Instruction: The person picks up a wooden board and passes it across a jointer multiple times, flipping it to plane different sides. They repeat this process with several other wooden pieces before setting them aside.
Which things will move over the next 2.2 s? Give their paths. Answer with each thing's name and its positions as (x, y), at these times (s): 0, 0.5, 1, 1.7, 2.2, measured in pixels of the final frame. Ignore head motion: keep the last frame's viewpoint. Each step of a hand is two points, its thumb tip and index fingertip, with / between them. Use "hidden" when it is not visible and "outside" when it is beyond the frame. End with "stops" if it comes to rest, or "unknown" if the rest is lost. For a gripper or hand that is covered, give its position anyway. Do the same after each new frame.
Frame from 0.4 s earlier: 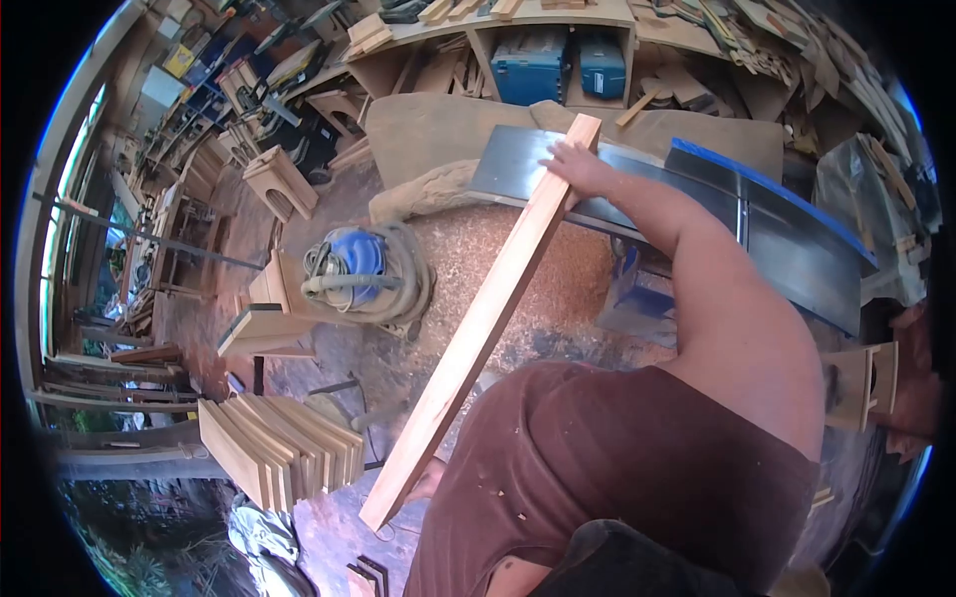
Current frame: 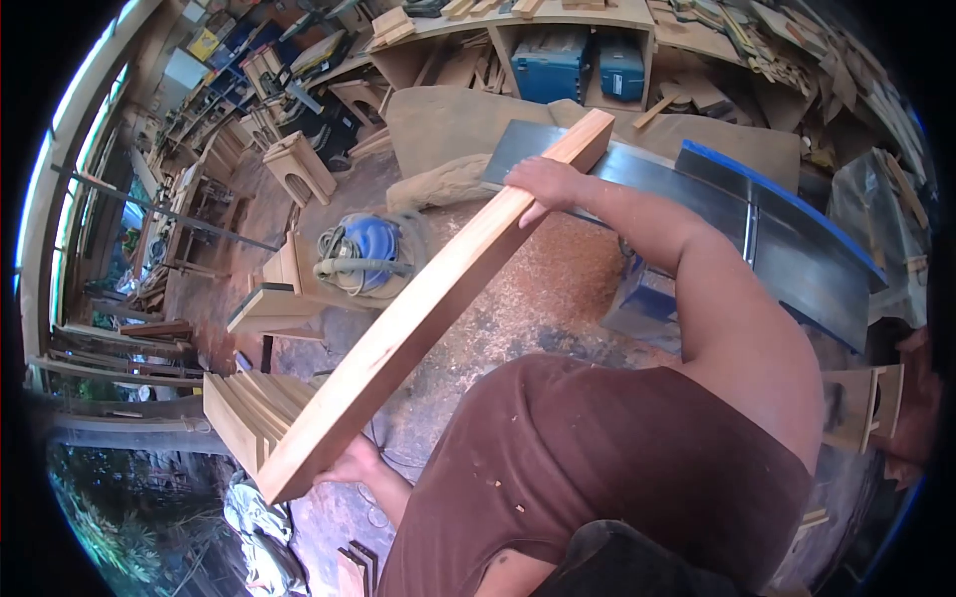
long wooden board: (433, 303) (434, 305) (392, 396) (336, 496) (286, 503)
left hand: (307, 481)/(303, 426) (305, 486)/(299, 428) (316, 509)/(308, 466) (297, 539)/(295, 515) (269, 559)/(264, 544)
right hand: (525, 221)/(511, 181) (525, 219)/(513, 181) (516, 286)/(498, 241) (412, 428)/(410, 400) (320, 406)/(327, 390)

